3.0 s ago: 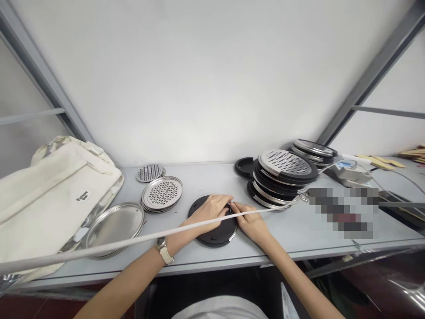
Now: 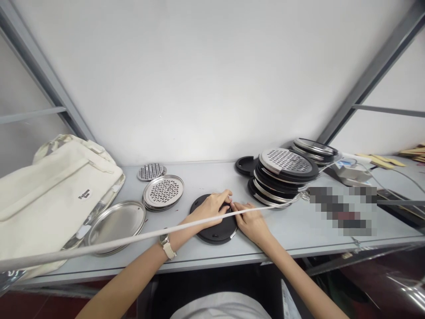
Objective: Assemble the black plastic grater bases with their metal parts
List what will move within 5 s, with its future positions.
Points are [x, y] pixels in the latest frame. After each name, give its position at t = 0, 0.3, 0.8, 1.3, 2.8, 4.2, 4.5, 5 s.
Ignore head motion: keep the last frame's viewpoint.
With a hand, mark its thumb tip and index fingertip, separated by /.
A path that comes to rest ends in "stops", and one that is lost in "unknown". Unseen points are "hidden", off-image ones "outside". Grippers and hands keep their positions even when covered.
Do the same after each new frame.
right hand: [234, 207]/[230, 210] [235, 206]/[230, 210] [235, 206]/[232, 212] [235, 206]/[235, 214] [237, 206]/[231, 206] [234, 208]/[236, 214] [235, 209]/[236, 214] [237, 209]/[239, 215]

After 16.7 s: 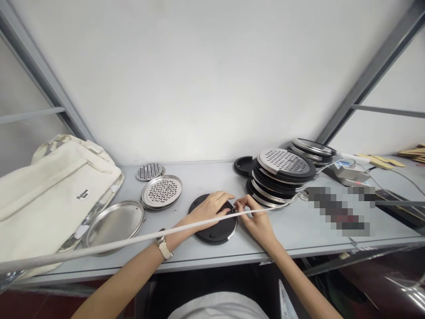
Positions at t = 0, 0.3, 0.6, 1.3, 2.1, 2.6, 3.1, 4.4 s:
left hand: [229, 210]/[236, 199] [233, 214]/[233, 209] [232, 212]/[232, 208] [229, 201]/[232, 204] [227, 198]/[229, 202] [230, 209]/[228, 207] [231, 209]/[229, 210] [230, 209]/[234, 208]
right hand: [238, 205]/[242, 210] [237, 206]/[241, 209] [236, 206]/[242, 201] [236, 207]/[235, 204] [236, 205]/[236, 210] stops

